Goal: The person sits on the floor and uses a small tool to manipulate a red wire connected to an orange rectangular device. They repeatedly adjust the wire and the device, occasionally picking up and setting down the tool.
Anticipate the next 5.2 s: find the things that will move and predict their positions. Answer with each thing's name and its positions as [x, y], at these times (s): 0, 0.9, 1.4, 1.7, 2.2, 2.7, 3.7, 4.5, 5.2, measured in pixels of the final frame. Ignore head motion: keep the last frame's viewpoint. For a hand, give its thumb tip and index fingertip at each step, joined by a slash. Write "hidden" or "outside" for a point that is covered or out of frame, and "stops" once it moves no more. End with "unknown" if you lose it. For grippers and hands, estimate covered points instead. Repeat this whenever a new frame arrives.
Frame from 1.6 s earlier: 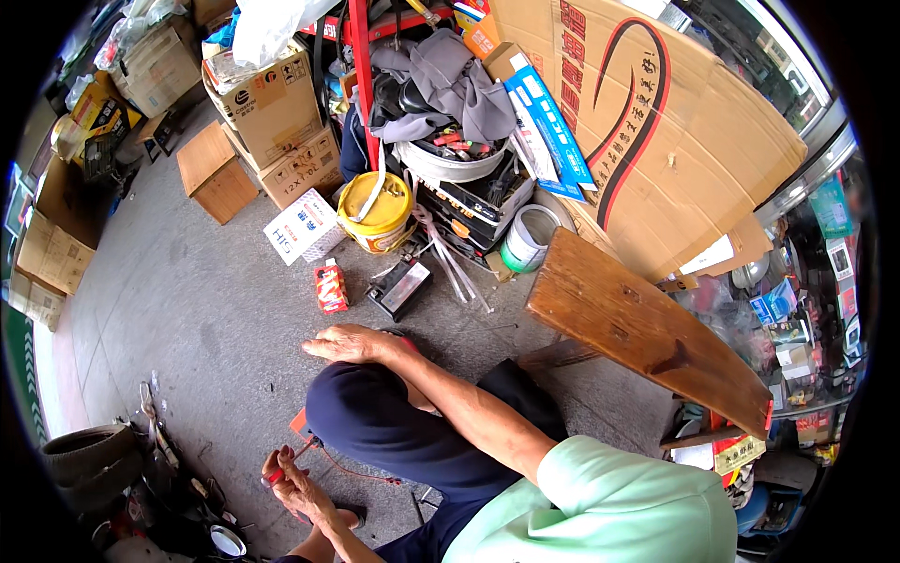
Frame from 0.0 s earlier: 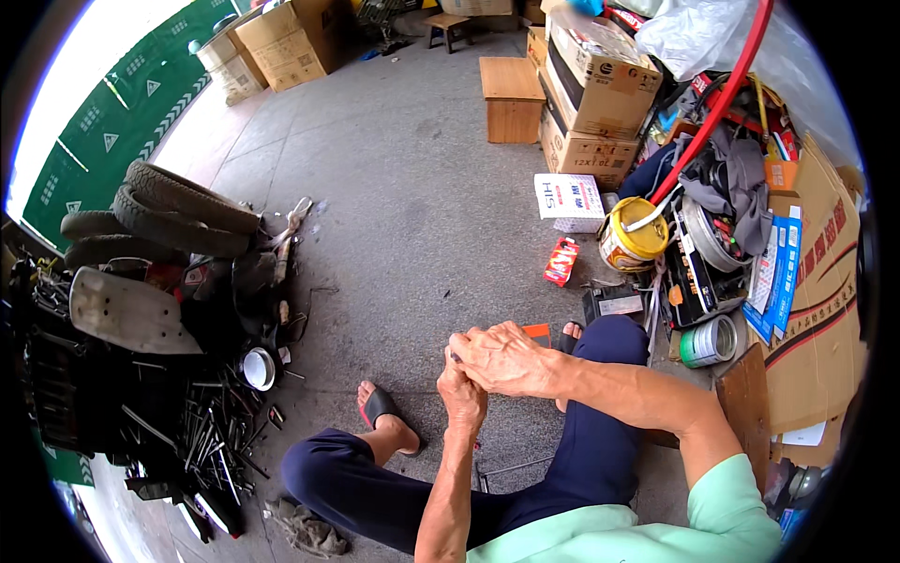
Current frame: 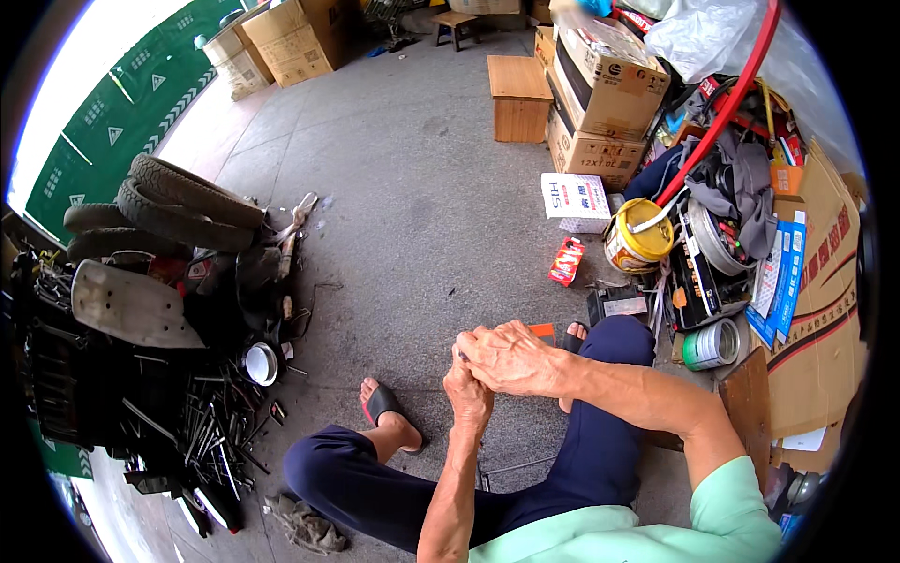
red wire with end connectors: [480, 443] [497, 437] [516, 409] [512, 412] [506, 416] hidden hidden [489, 439] [484, 428]
red-handled screwdriver: [461, 355] [465, 364] [478, 355] [478, 354] [481, 354] [478, 356] [472, 360] hidden hidden
left hand: [484, 353]/[475, 343] [484, 371]/[487, 380] [495, 369]/[502, 374] [486, 372]/[487, 372] [490, 368]/[497, 369] [485, 363]/[483, 368] [488, 362]/[485, 368] [484, 373]/[491, 373] [482, 374]/[488, 381]
right hand: [471, 364]/[475, 347] [496, 364]/[480, 356] [499, 359]/[490, 344] [494, 355]/[492, 343] [487, 362]/[489, 342] [484, 361]/[490, 349] [509, 379]/[499, 370] [463, 350]/[479, 339] [465, 357]/[477, 347]

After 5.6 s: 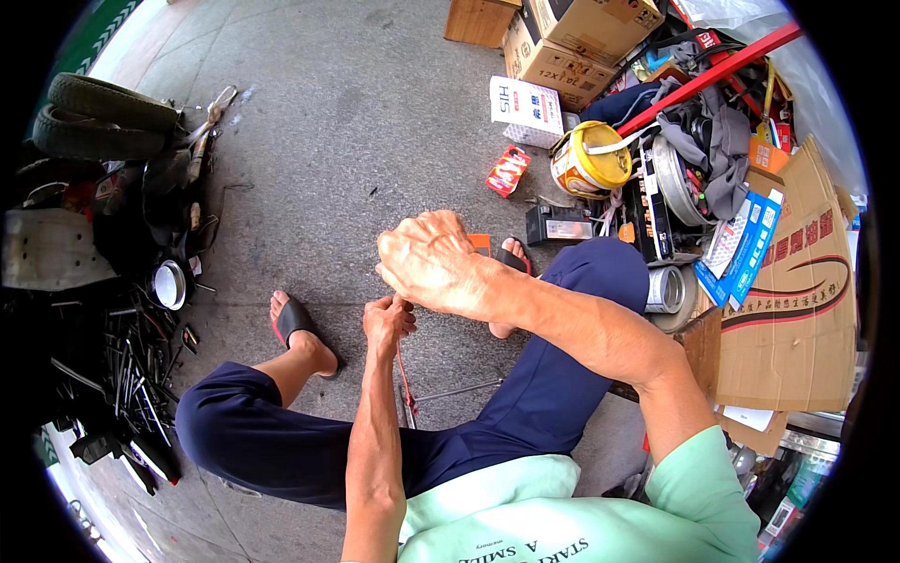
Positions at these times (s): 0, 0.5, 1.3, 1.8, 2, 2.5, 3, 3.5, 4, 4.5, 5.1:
red wire with end connectors: [401, 360] [402, 376] [405, 374] [406, 380] [406, 376] [412, 365] [416, 361] [409, 374] [407, 366] [408, 387] [409, 394]
left hand: [403, 288]/[409, 309] [403, 290]/[410, 314] [400, 297]/[409, 321] [402, 299]/[410, 322] [402, 301]/[410, 321] [404, 301]/[417, 326] [408, 297]/[417, 311] [401, 279]/[406, 286] stops
right hand: [384, 268]/[407, 257] [379, 275]/[397, 266] [345, 253]/[380, 264] [405, 264]/[406, 247] [395, 259]/[385, 248] [394, 262]/[393, 241] [392, 270]/[392, 250] [391, 268]/[396, 242] [404, 265]/[402, 238] [404, 263]/[409, 235] [400, 260]/[411, 240]

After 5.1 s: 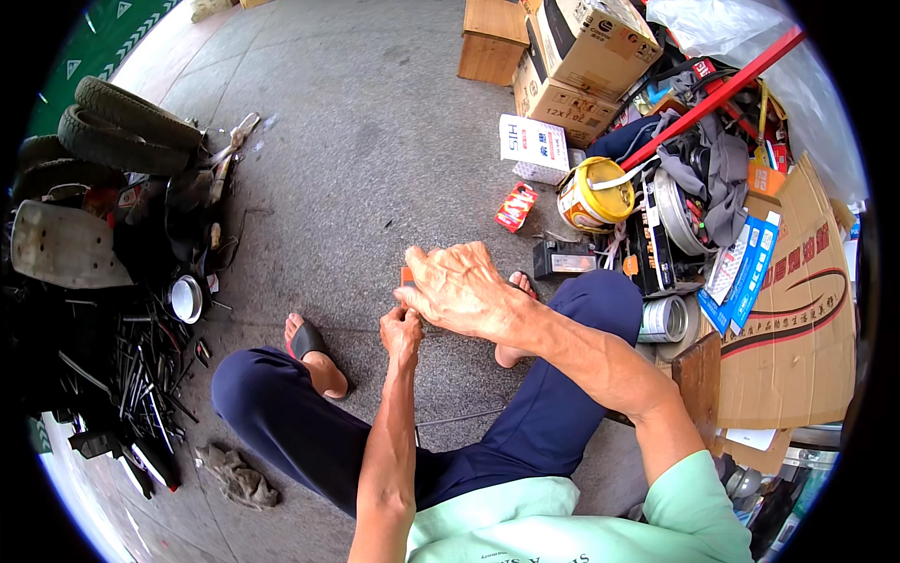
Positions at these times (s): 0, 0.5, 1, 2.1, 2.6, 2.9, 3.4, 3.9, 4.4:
red wire with end connectors: [416, 418] [416, 423] [417, 425] [425, 380] [420, 409] [420, 409] [426, 380] stops

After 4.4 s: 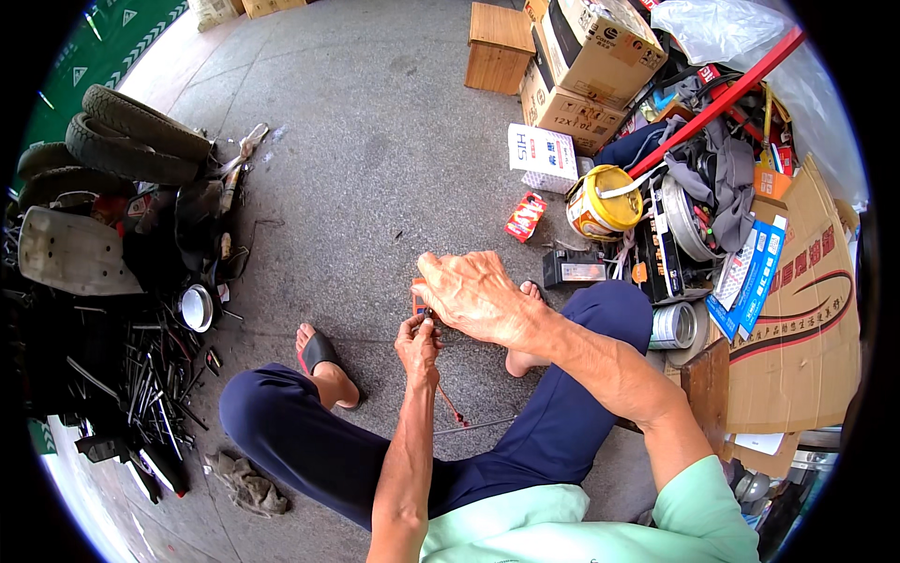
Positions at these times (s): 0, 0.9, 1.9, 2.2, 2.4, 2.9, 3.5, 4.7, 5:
red wire with end connectors: [442, 388] [445, 377] [456, 385] [452, 386] [451, 387] [451, 387] [448, 389] [425, 308] [424, 309]
red-handled screwdriver: hidden hidden [455, 303] hidden hidden hidden [454, 293] [477, 249] [482, 240]
left hand: [427, 319]/[425, 315] [429, 319]/[425, 314] [449, 324]/[446, 320] [445, 326]/[442, 319] [445, 326]/[441, 319] [442, 325]/[438, 318] [438, 324]/[434, 320] [438, 306]/[437, 302] [437, 306]/[435, 304]
right hand: [427, 297]/[439, 278] [433, 299]/[438, 278] [473, 281]/[482, 270] [465, 289]/[476, 277] [461, 300]/[468, 278] [464, 290]/[475, 278] [469, 282]/[478, 271] [472, 270]/[488, 265] [479, 237]/[501, 237]

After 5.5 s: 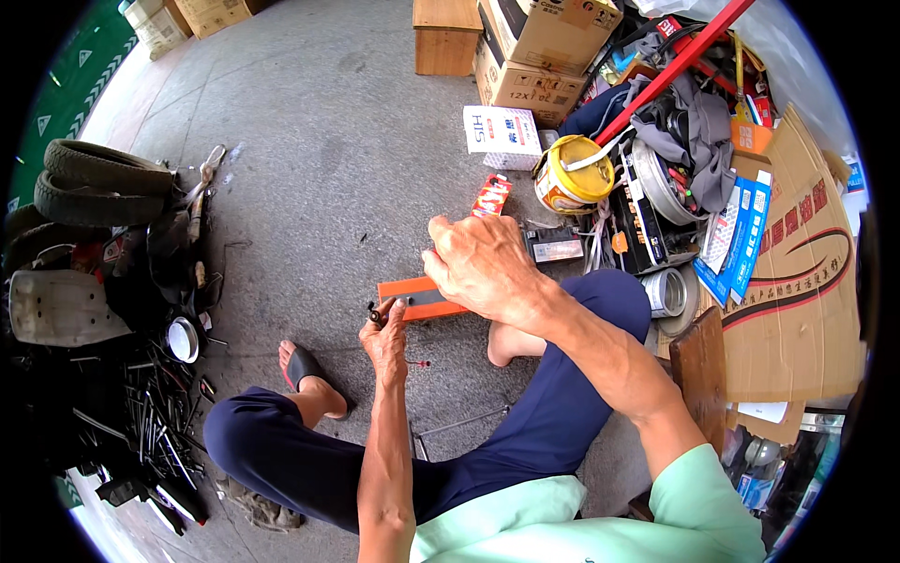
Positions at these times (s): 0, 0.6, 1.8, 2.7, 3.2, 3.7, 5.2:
red wire with end connectors: [409, 362] [414, 354] [420, 363] [432, 356] [435, 393] [429, 388] [441, 355]
red-handled screwdriver: hidden hidden [497, 264] [478, 295] [495, 292] [503, 279] hidden
left hand: [401, 302]/[397, 301] [431, 347]/[424, 369] [436, 363]/[422, 376] [446, 356]/[437, 369] [462, 347]/[453, 352] [445, 346]/[441, 350] [435, 375]/[437, 376]
right hand: [431, 252]/[453, 248] [473, 271]/[489, 270] [491, 262]/[511, 261] [487, 296]/[497, 284] [508, 292]/[524, 275] [501, 267]/[517, 259] [482, 271]/[507, 264]

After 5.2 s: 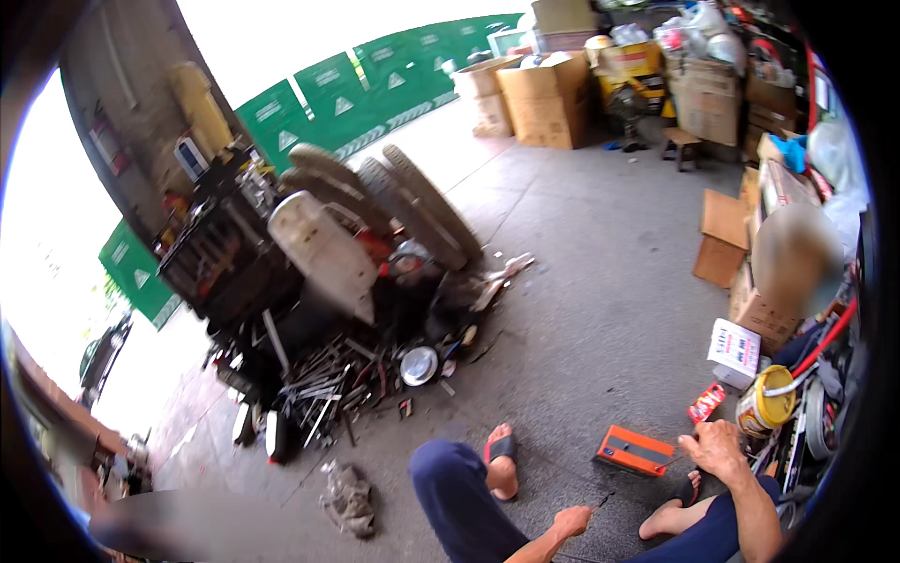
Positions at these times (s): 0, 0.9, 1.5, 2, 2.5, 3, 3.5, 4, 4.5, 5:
red wire with end connectors: [598, 505] [588, 507] [594, 507] [599, 515] [599, 507] [592, 509] [587, 509] [582, 507] stops
left hand: [582, 518]/[581, 520] [588, 510]/[590, 508] [592, 498]/[594, 494] [600, 506]/[603, 502] [597, 492]/[600, 487] [587, 487]/[584, 481] [589, 494]/[586, 485] [584, 494]/[583, 486] [578, 484]/[579, 482] [581, 487]/[582, 480]

